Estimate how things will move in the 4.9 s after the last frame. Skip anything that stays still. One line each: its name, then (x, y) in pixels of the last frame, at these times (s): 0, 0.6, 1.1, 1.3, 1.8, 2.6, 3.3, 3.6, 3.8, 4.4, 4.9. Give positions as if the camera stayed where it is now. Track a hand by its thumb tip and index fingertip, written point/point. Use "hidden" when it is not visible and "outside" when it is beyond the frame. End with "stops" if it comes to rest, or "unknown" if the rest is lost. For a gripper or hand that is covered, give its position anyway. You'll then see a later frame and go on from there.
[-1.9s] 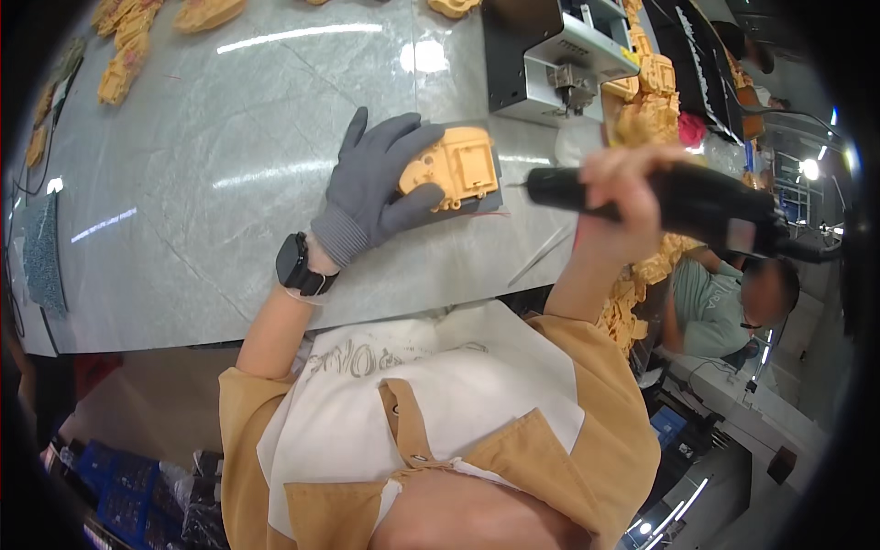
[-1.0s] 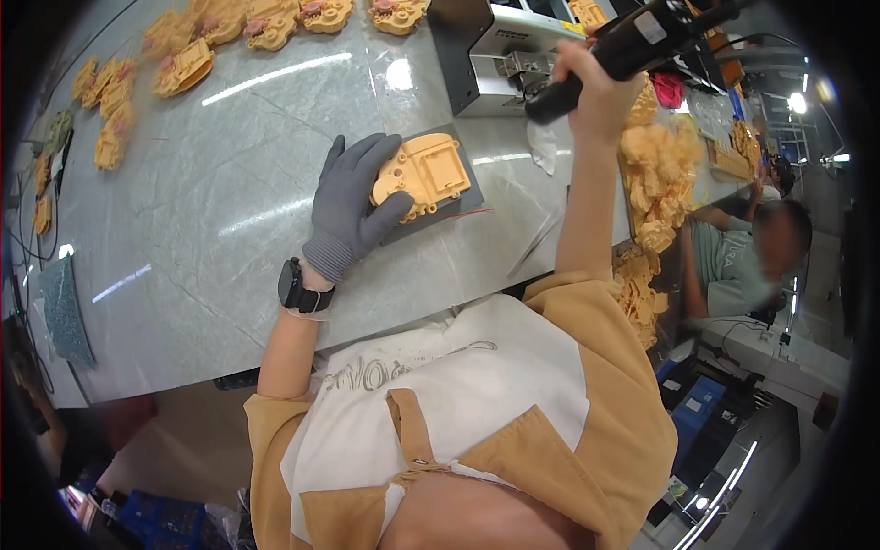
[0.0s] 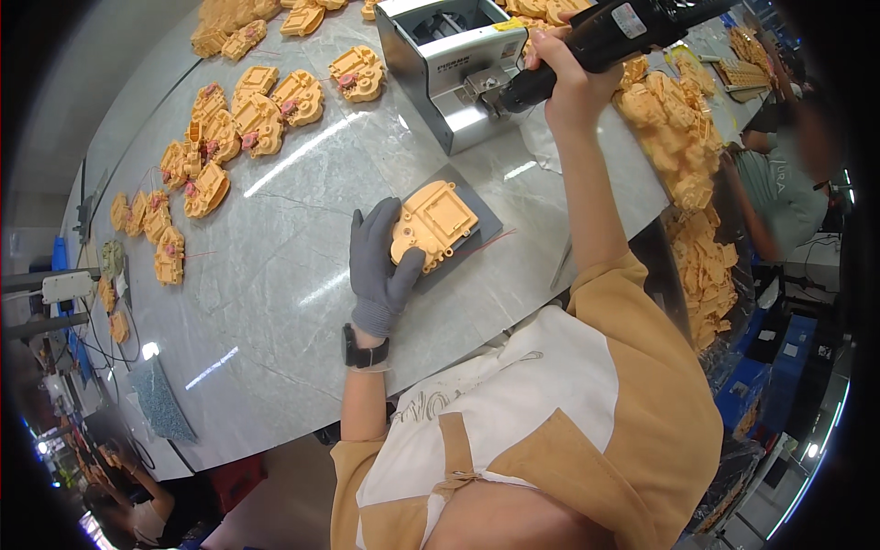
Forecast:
black electric screwdriver: (594, 44) (593, 45) (598, 49) (599, 50) (625, 71) (622, 173) (682, 106) (607, 17) (604, 11) (737, 77) (652, 68)
silver and black screw feeder: (451, 66) (451, 66) (451, 66) (451, 66) (451, 66) (451, 66) (451, 42) (449, 36) (444, 35) (445, 38) (437, 34)
left hand: (422, 251)/(397, 207) (421, 250)/(396, 206) (420, 251)/(395, 207) (419, 250)/(396, 207) (416, 250)/(391, 207) (457, 98)/(421, 37) (444, 17)/(400, 18) (437, 9)/(389, 15) (435, 7)/(386, 14) (432, 11)/(383, 12) outside/(377, 10)
right hand: (547, 33)/(562, 30) (549, 31)/(552, 41) (554, 30)/(563, 35) (555, 30)/(567, 32) (586, 47)/(594, 50) (586, 172)/(591, 153) (658, 78)/(661, 67) outside outside (720, 40)/(734, 32) (633, 41)/(631, 36)

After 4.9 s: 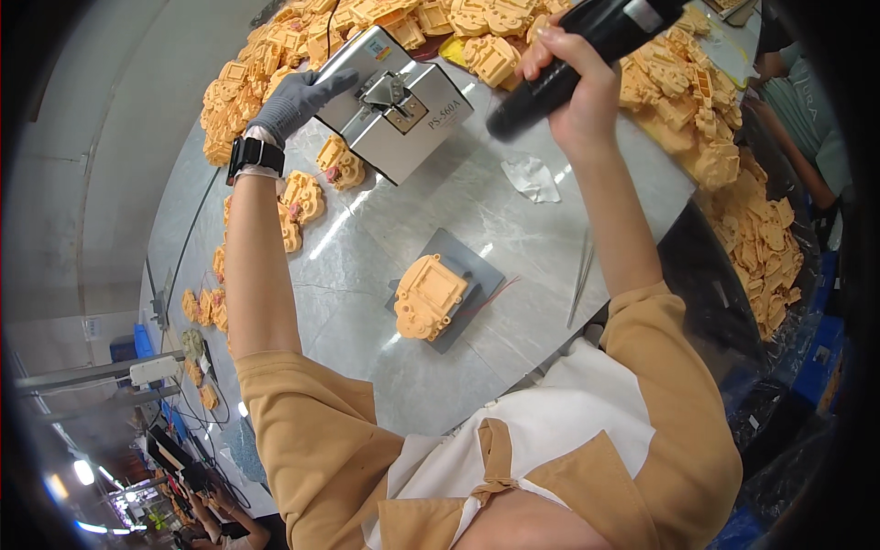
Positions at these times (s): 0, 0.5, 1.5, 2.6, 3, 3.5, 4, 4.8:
black electric screwdriver: (584, 55) (553, 117) (573, 122) (449, 246) (387, 330) (344, 381) (349, 368) (418, 345)
silver and black screw feeder: (389, 102) (381, 102) (422, 125) (400, 162) stops
left hand: (353, 80)/(329, 99) (335, 70)/(324, 93) (399, 124)/(369, 73) (458, 315)/(394, 277) (459, 316)/(395, 272) (460, 313)/(399, 269) (458, 310)/(395, 270) (452, 317)/(392, 275)
right hand: (545, 36)/(544, 27) (527, 103)/(530, 99) (551, 100)/(550, 91) (456, 235)/(393, 187) (396, 360)/(339, 267) (388, 413)/(307, 343) (366, 375)/(315, 335) (419, 344)/(380, 302)

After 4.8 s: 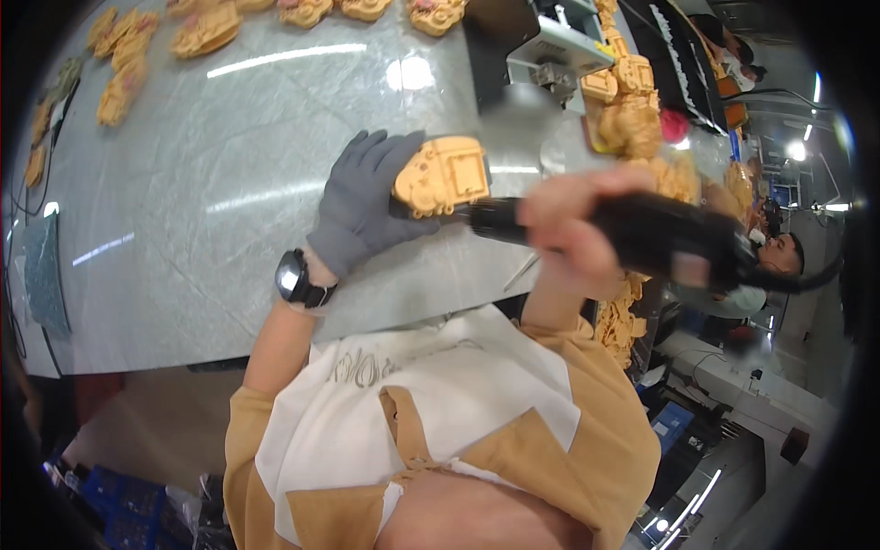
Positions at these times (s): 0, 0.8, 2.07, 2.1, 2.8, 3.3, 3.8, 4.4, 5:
black electric screwdriver: (626, 234) (677, 138) (580, 113) (575, 114) (553, 117) (588, 92) (574, 90) (562, 86) (536, 58)
left hand: (431, 215)/(423, 132) (426, 215)/(421, 135) (425, 190)/(411, 147) (424, 189)/(410, 151) (406, 184)/(401, 168) (434, 201)/(400, 130) (440, 205)/(412, 138) (443, 209)/(422, 136) (439, 203)/(426, 135)
right hand: (592, 229)/(622, 175) (656, 103)/(681, 88) (575, 96)/(579, 39) (574, 96)/(578, 39) (533, 105)/(535, 40) (559, 70)/(569, 26) (542, 70)/(553, 28) (517, 71)/(533, 30) (444, 83)/(473, 45)

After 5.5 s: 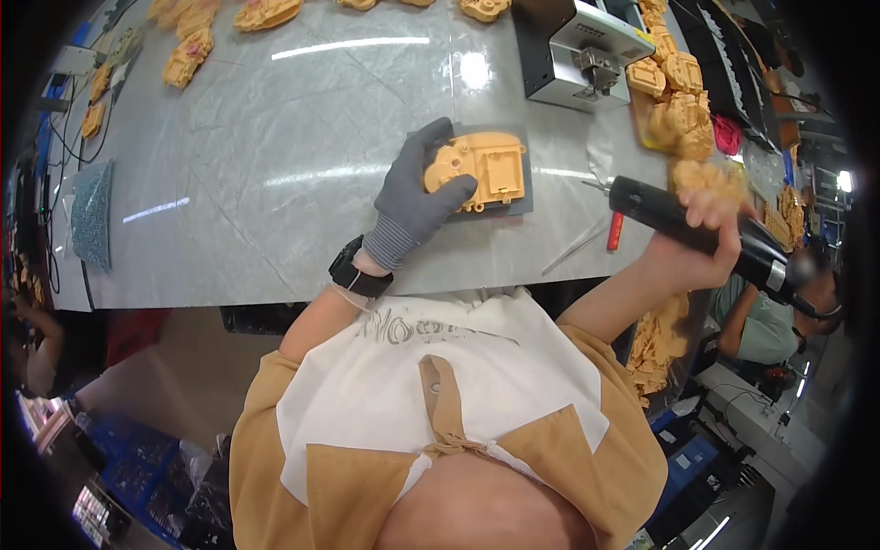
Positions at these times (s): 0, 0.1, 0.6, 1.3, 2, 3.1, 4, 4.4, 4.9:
black electric screwdriver: (704, 234) (693, 231) (684, 228) (681, 227) (657, 225) (643, 219) (718, 108) (681, 135) (643, 190)
orange plastic toy housing: (476, 170) (482, 176) (472, 192) hidden hidden hidden hidden hidden hidden
orange plastic toy housing: (267, 12) (267, 12) (267, 12) (267, 12) (502, 151) (502, 163) (485, 156) stops
left hand: (467, 185)/(439, 126) (473, 185)/(443, 128) (435, 226)/(426, 186) (255, 51)/(237, 19) (502, 169)/(485, 129) (507, 205)/(510, 116) (474, 209)/(476, 132) (474, 207)/(476, 130) (480, 205)/(478, 129)
right hand: (729, 224)/(745, 198) (718, 222)/(731, 197) (716, 220)/(728, 190) (703, 213)/(712, 194) (669, 211)/(681, 190) (656, 200)/(671, 182) (693, 69)/(720, 59) (654, 97)/(679, 72) (620, 172)/(653, 124)

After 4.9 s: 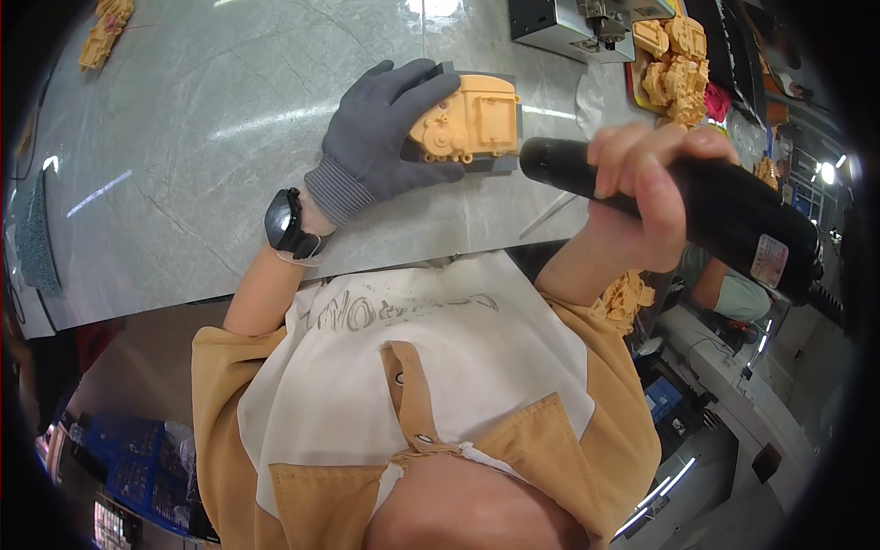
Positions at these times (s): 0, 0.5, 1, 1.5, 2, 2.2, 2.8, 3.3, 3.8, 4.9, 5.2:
black electric screwdriver: (681, 203) (670, 186) (719, 44) (654, 198) (641, 174) (636, 171) (633, 179) (628, 179) (639, 174) (643, 38) (623, 12)
right hand: (656, 174)/(706, 128) (597, 152)/(654, 123) (697, 6)/(723, 8) (614, 169)/(683, 108) (602, 141)/(645, 80) (609, 146)/(653, 84) (618, 157)/(667, 91) (586, 152)/(652, 101) (544, 141)/(594, 85) (580, 24)/outside (546, 4)/outside

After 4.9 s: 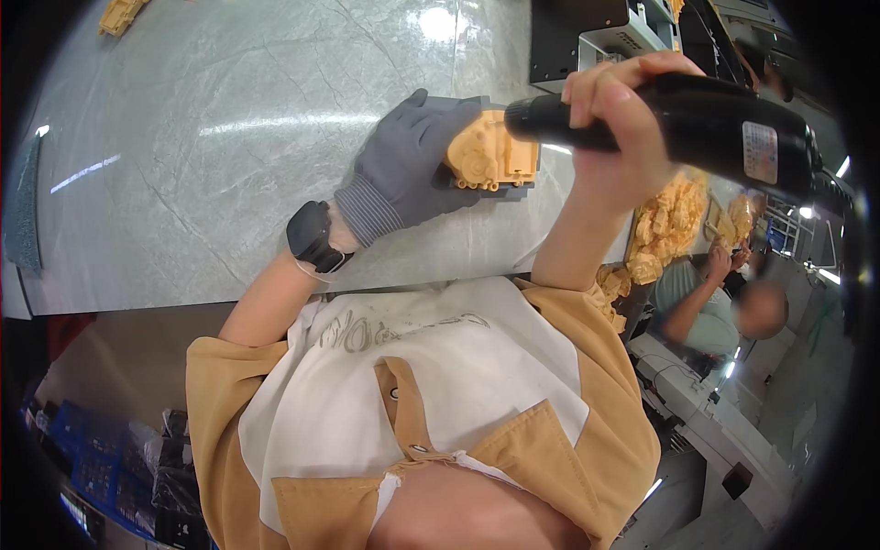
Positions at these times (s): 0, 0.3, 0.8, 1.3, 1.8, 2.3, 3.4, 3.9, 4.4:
black electric screwdriver: (667, 124) (655, 98) (704, 321) (649, 230) (653, 283) (644, 279) (635, 234) (628, 238) (628, 238)
orange plastic toy housing: (492, 150) (492, 150) (503, 154) (185, 329) hidden hidden hidden hidden hidden
orange plastic toy housing: (121, 14) (121, 14) (121, 14) (121, 14) outside (449, 158) (523, 161) (520, 168) (513, 184)
left hand: (469, 187)/(481, 106) (466, 191)/(479, 108) (495, 138)/(470, 71) (194, 320)/(176, 314) unknown
right hand: (620, 103)/(660, 60) (595, 78)/(630, 47) (729, 313)/(758, 283) (669, 227)/(685, 195) (663, 280)/(687, 250) (648, 265)/(667, 242) (632, 210)/(647, 203) stops

